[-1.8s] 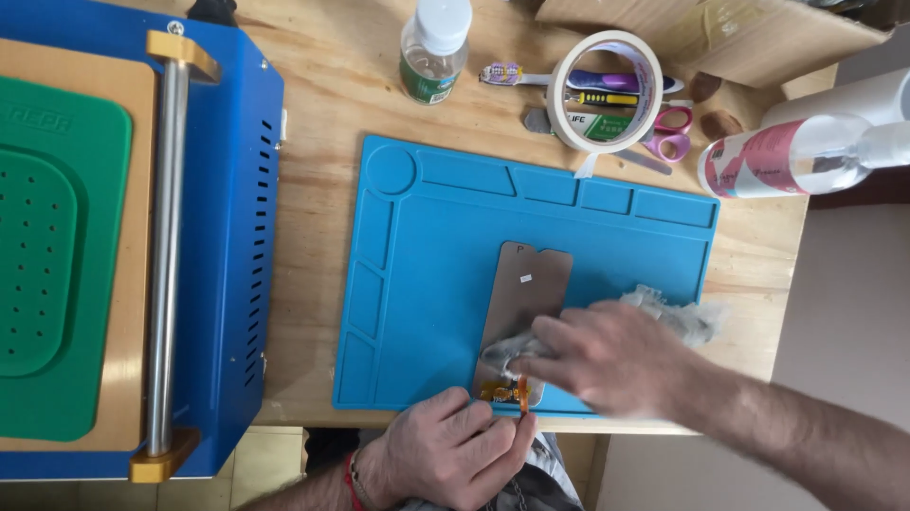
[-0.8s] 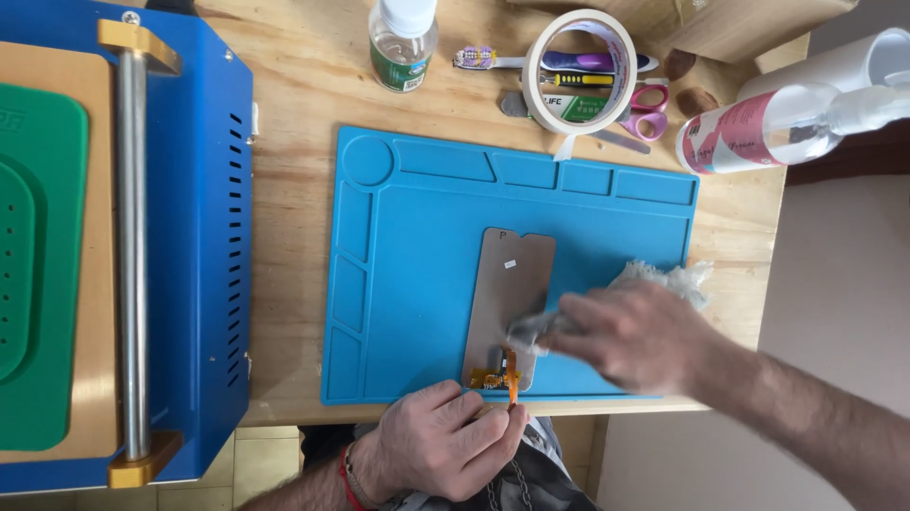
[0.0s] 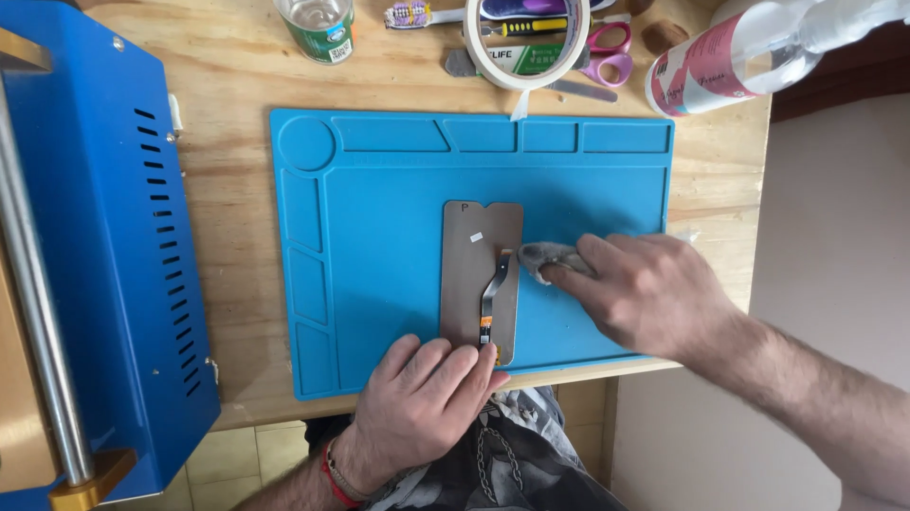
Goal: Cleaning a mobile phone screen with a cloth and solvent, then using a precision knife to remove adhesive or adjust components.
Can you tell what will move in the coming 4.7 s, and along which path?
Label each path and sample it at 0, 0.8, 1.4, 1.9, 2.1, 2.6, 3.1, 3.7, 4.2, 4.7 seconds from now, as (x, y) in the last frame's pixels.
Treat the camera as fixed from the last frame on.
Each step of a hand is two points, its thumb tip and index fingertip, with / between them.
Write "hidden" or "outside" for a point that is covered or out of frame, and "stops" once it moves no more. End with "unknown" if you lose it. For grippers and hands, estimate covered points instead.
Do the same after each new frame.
gray frayed cloth: (562, 261) (543, 318) (541, 228) (524, 225) (542, 221) (502, 223) (476, 216) (507, 210) (486, 211) (487, 207)
left hand: (509, 373)/(489, 349) (498, 366)/(495, 281) stops
right hand: (583, 261)/(553, 269) (570, 323)/(530, 322) (549, 244)/(536, 236) (554, 244)/(515, 233) (586, 233)/(541, 232) (538, 235)/(489, 229) (524, 224)/(476, 227) (563, 218)/(507, 222) (540, 223)/(488, 228) (544, 214)/(489, 220)

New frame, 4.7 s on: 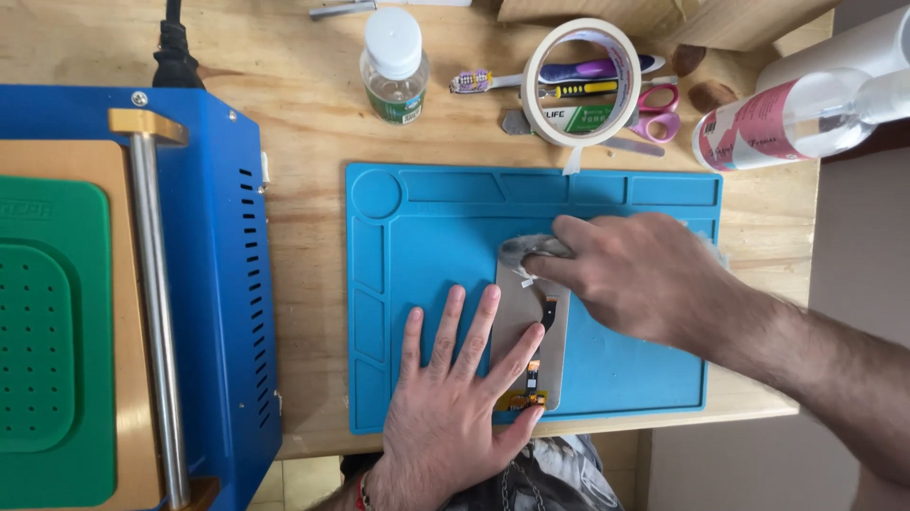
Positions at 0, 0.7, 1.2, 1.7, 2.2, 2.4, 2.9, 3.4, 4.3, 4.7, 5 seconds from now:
gray frayed cloth: (537, 251) (550, 255) (559, 256) (559, 256) (551, 253) (536, 252) (632, 255) (624, 261) (546, 251) stops
right hand: (593, 260)/(538, 264) (562, 275)/(562, 264) (609, 265)/(567, 271) (598, 273)/(554, 275) (595, 275)/(553, 271) (576, 270)/(537, 269) (563, 277)/(526, 264) (570, 278)/(528, 274) (588, 262)/(532, 260) stops

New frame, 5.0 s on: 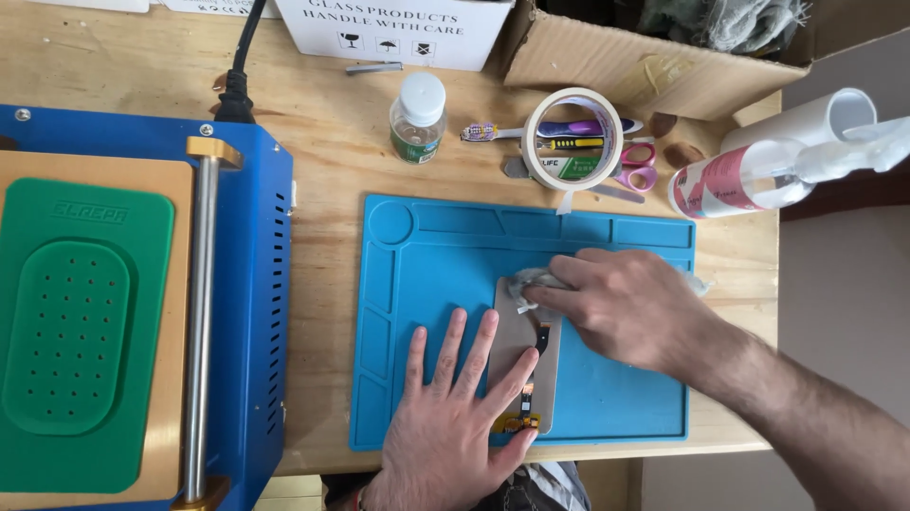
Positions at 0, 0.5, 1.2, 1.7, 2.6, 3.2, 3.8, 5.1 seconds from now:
gray frayed cloth: (540, 281) (545, 282) (626, 316) (615, 310) (606, 273) (537, 392) (540, 274) (544, 346)
left hand: (537, 432)/(538, 347) (537, 433)/(538, 348) (534, 436)/(489, 413) (496, 436)/(463, 460) (475, 429)/(466, 436) (483, 438)/(473, 439) (483, 436)/(473, 437) (543, 453)/(549, 449)
right hand: (575, 294)/(529, 292) (582, 297)/(539, 296) (561, 380)/(519, 370) (557, 346)/(517, 337) (646, 297)/(600, 288) (568, 424)/(521, 404) (567, 283)/(525, 278) (589, 356)/(541, 361)

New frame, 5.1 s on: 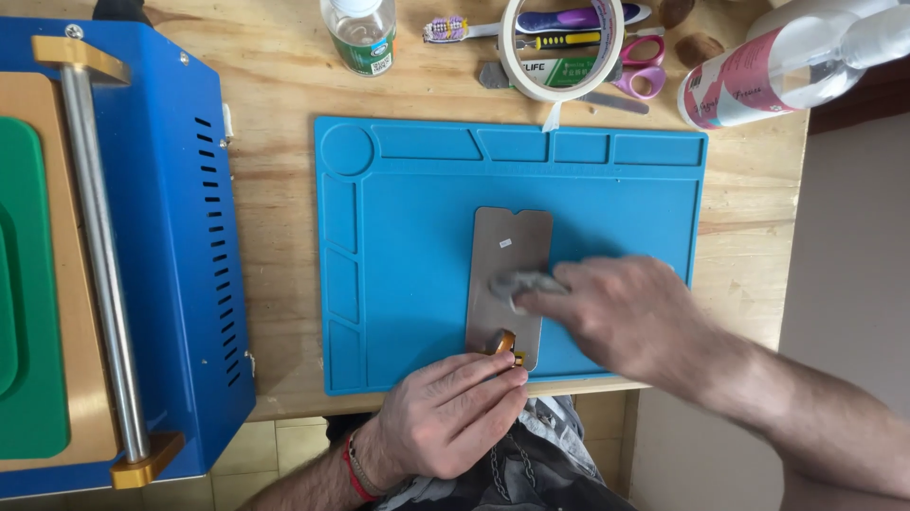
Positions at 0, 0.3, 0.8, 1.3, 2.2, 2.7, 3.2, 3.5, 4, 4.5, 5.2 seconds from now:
phone screen panel with flex cable: (508, 288) (507, 290) (504, 292) (503, 289) (508, 288) (508, 288) (508, 288) (519, 274) (513, 268) (513, 276) (513, 276)
gray frayed cloth: (529, 285) (516, 246) (512, 283) (513, 242) (499, 317) (492, 358) (447, 448) (519, 441) (591, 337) (615, 439) (550, 439)
spray bottle with pink label: (768, 74) (768, 74) (768, 74) (768, 74) (768, 74) (768, 74) (768, 74) (768, 74) (768, 74) (768, 74) (803, 55)
left hand: (519, 397)/(525, 393) (523, 395)/(527, 394) (527, 396)/(528, 397) (527, 395)/(528, 394) outside/(574, 495) (425, 322)/(482, 308) (478, 340)/(482, 294) (491, 310)/(499, 251) (491, 227)/(494, 180) (652, 472)/(633, 346) unknown
right hand: (577, 294)/(525, 300) (559, 281)/(516, 276) (566, 293)/(504, 297) (539, 263)/(514, 259) outside (516, 391)/(473, 360) (486, 463)/(452, 454) (547, 457)/(529, 455) (583, 329)/(578, 304) (655, 440)/(634, 417) (878, 18)/outside

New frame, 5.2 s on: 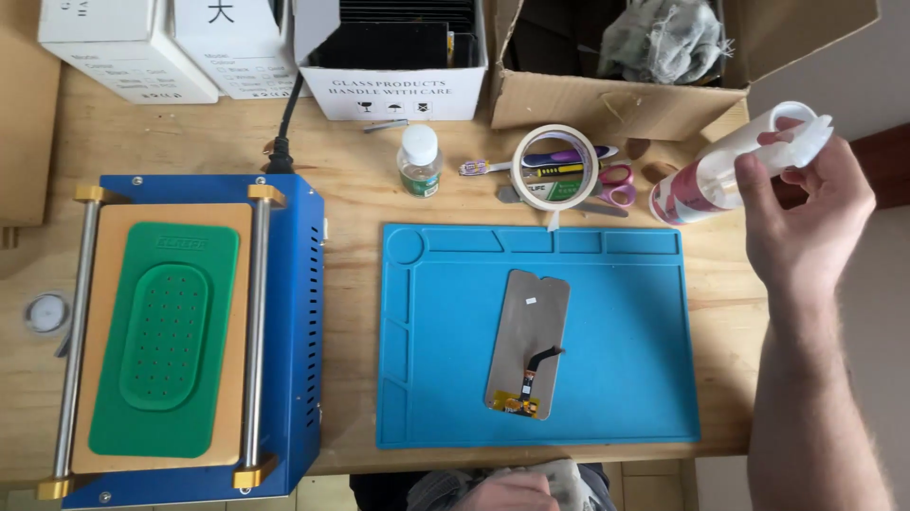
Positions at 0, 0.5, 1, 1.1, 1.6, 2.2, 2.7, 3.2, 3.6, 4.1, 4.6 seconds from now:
gray frayed cloth: (565, 485) (528, 489) (492, 432) (492, 432) (504, 438) (510, 447) (523, 460) (575, 481) (589, 445) (585, 410) (599, 378)
spray bottle with pink label: (718, 177) (746, 407) (587, 502) (581, 502) (584, 503) (675, 408) (721, 161) stops
right hand: (749, 156)/(769, 141) (867, 432)/(796, 373) (567, 465)/(525, 462) (556, 482)/(529, 492) (558, 483)/(518, 445) (702, 394)/(661, 377) (758, 121)/(790, 118) (557, 508)/(546, 482) (646, 428)/(650, 443) (575, 366)/(562, 353) (583, 299)/(555, 279)

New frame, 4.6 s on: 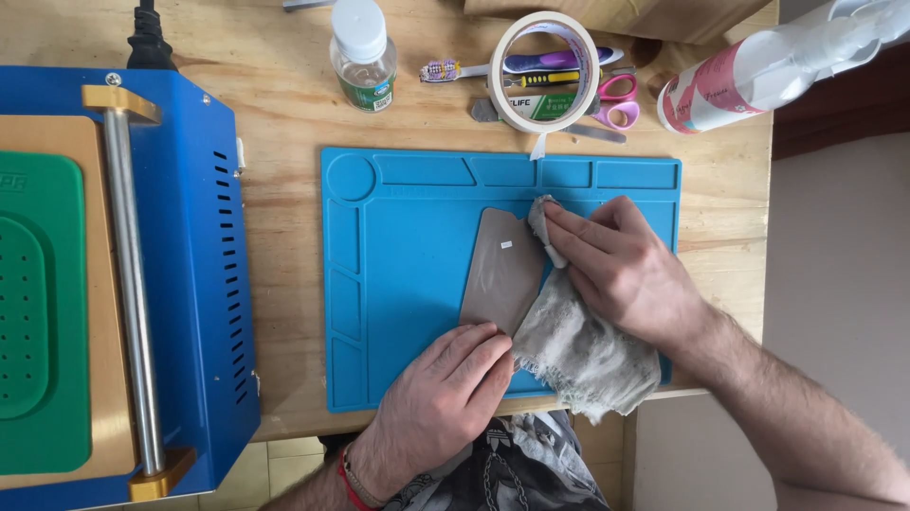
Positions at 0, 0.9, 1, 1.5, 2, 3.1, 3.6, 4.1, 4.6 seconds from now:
gray frayed cloth: (583, 334) (573, 328) (579, 315) (571, 299) (578, 286) (541, 261) (666, 306) (597, 377) (541, 359)
left hand: (511, 365)/(507, 357) (500, 380)/(501, 374) (500, 377)/(502, 372) (500, 380)/(504, 374) (503, 391)/(504, 386) (509, 394)/(506, 384) (517, 427)/(472, 424) (542, 405)/(520, 298) (546, 413)/(531, 271)
right hand: (571, 243)/(540, 219) (534, 274)/(491, 263) (561, 227)/(507, 212) (545, 221)/(495, 209) (565, 226)/(491, 218) (532, 258)/(488, 269) (701, 294)/(705, 300) (616, 349)/(628, 360) (528, 388)/(514, 350)

